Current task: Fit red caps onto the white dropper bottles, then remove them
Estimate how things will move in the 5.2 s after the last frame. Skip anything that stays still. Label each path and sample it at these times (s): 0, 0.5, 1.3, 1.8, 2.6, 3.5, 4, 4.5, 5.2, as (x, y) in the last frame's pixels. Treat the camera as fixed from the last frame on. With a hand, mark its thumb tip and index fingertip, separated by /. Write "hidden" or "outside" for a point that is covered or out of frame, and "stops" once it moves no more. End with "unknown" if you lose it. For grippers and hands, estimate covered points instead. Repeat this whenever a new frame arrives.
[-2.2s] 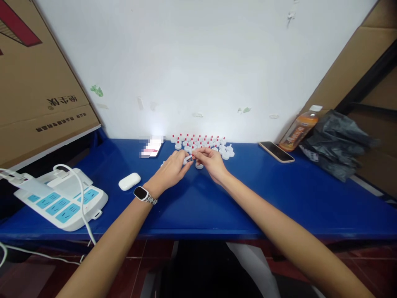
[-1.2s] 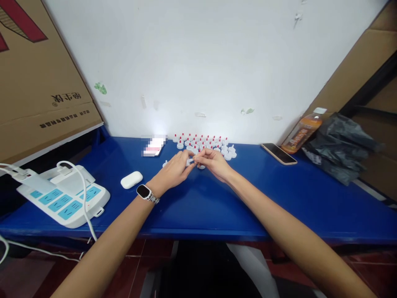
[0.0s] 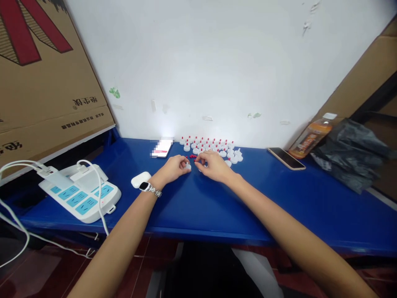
white dropper nozzle: (187, 167) (191, 162) (187, 161) (191, 159) (198, 164) (215, 162) (215, 162) hidden hidden
white dropper nozzle: hidden hidden hidden hidden hidden hidden (239, 155) (212, 152) (185, 160)
small red cap: hidden hidden (193, 155) (203, 150) (199, 158) (216, 157) hidden hidden hidden
left hand: (192, 170)/(190, 166) (198, 167)/(195, 160) (192, 162)/(187, 165) (198, 161)/(195, 162) (201, 167)/(200, 166) (198, 166)/(196, 159) (228, 155)/(223, 159) (215, 158)/(214, 150) (188, 163)/(188, 160)
right hand: (196, 164)/(196, 164) (193, 157)/(194, 160) (197, 160)/(196, 161) (204, 150)/(204, 152) (198, 158)/(202, 161) (221, 155)/(218, 156) (237, 158)/(234, 158) (215, 147)/(214, 150) (198, 155)/(197, 155)

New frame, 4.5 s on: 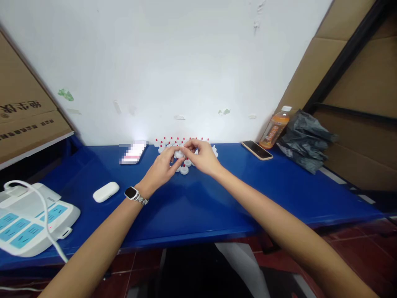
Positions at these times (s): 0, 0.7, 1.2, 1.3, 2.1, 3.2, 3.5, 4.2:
white dropper nozzle: (179, 154) (156, 165) (158, 166) (158, 165) (167, 167) (165, 165) (164, 154) (168, 152)
small red cap: hidden hidden (171, 157) (171, 157) (174, 159) (171, 162) (165, 148) hidden
left hand: (184, 159)/(184, 151) (160, 168)/(161, 164) (162, 169)/(163, 165) (162, 168)/(163, 165) (171, 171)/(173, 164) (170, 170)/(168, 159) (161, 168)/(160, 166) (164, 167)/(165, 169)
right hand: (182, 148)/(182, 152) (173, 158)/(172, 157) (173, 160)/(174, 159) (172, 159)/(174, 159) (174, 160)/(177, 158) (171, 161)/(175, 163) (168, 148)/(166, 150) (176, 147)/(175, 150)

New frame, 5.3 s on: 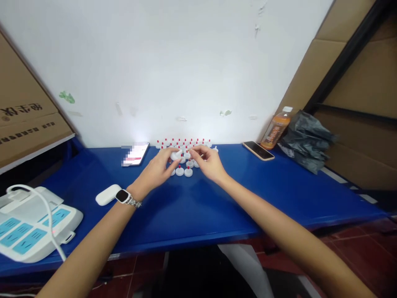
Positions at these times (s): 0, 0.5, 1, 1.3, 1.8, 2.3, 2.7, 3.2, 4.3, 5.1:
white dropper nozzle: (176, 156) (161, 165) (162, 164) (166, 166) (170, 170) (174, 171) (176, 171) (175, 171) (169, 158) hidden
small red cap: hidden hidden (171, 156) (173, 152) (177, 162) (178, 163) (177, 163) (178, 163) (173, 152) hidden
left hand: (180, 161)/(179, 152) (167, 168)/(166, 162) (167, 168)/(166, 162) (171, 169)/(170, 162) (176, 173)/(177, 167) (179, 176)/(179, 174) (180, 175)/(179, 174) (180, 174)/(179, 173) (172, 169)/(169, 155) (186, 164)/(187, 165)
right hand: (190, 152)/(188, 154) (177, 160)/(175, 160) (173, 157)/(175, 159) (173, 153)/(173, 152) (179, 159)/(180, 160) (177, 160)/(180, 161) (177, 160)/(180, 165) (179, 158)/(181, 160) (172, 154)/(174, 154) (212, 154)/(211, 151)

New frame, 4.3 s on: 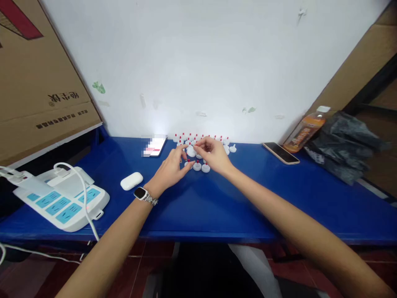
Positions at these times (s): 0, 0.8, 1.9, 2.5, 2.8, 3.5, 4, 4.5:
white dropper nozzle: hidden (235, 150) (174, 157) (181, 162) (180, 162) (177, 162) (183, 160) (189, 163)
small red cap: hidden hidden hidden hidden hidden (185, 153) (193, 146) (192, 155)
left hand: (193, 163)/(190, 148) (208, 159)/(208, 160) (181, 158)/(180, 157) (186, 164)/(184, 164) (186, 164)/(185, 163) (183, 163)/(180, 165) (190, 162)/(191, 158) (195, 165)/(197, 158)
right hand: (194, 147)/(196, 148) (232, 151)/(230, 149) (193, 150)/(192, 153) (187, 152)/(188, 153) (191, 154)/(192, 154) (186, 153)/(187, 154) (194, 148)/(195, 146) (194, 153)/(194, 154)

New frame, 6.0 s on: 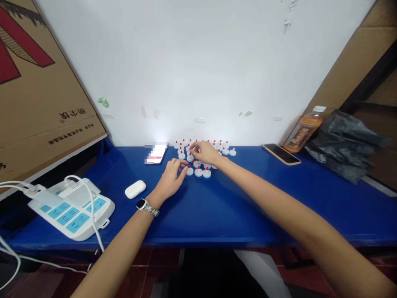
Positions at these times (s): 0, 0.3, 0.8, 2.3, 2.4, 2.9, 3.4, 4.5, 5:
white dropper nozzle: (233, 152) (233, 152) (234, 151) (181, 164) (182, 163) (188, 169) (188, 164) (191, 163) hidden
left hand: (188, 168)/(189, 165) (208, 164)/(209, 164) (232, 163)/(232, 164) (190, 164)/(187, 166) (190, 164)/(188, 166) (195, 170)/(192, 170) (196, 167)/(190, 149) (179, 164)/(180, 163) (189, 160)/(187, 159)
right hand: (192, 152)/(190, 151) (234, 147)/(233, 146) (235, 148)/(234, 149) (192, 159)/(192, 160) (191, 158)/(191, 158) (190, 162)/(192, 164) (191, 157)/(194, 163) (191, 159)/(190, 158) (226, 150)/(226, 152)

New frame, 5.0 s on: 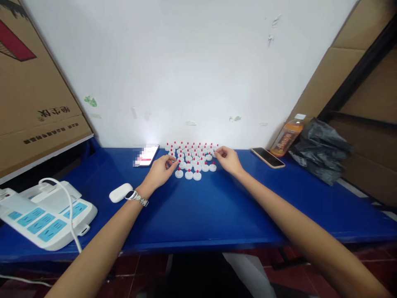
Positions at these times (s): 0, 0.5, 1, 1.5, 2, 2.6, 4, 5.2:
white dropper nozzle: (214, 154) (216, 154) (218, 154) (207, 154) (161, 167) (162, 168) (176, 172) hidden
small red cap: hidden hidden hidden hidden (171, 165) (170, 164) (179, 167) hidden
left hand: (179, 163)/(177, 161) (182, 161)/(182, 163) (210, 161)/(208, 163) (208, 161)/(206, 147) (166, 167)/(166, 169) (167, 168)/(166, 172) (179, 175)/(181, 170) (203, 178)/(196, 153)
right hand: (216, 154)/(216, 155) (214, 159)/(214, 161) (217, 153)/(218, 149) (212, 152)/(212, 153) (178, 160)/(178, 163) (173, 164)/(172, 166) (181, 164)/(180, 171) (202, 170)/(209, 148)

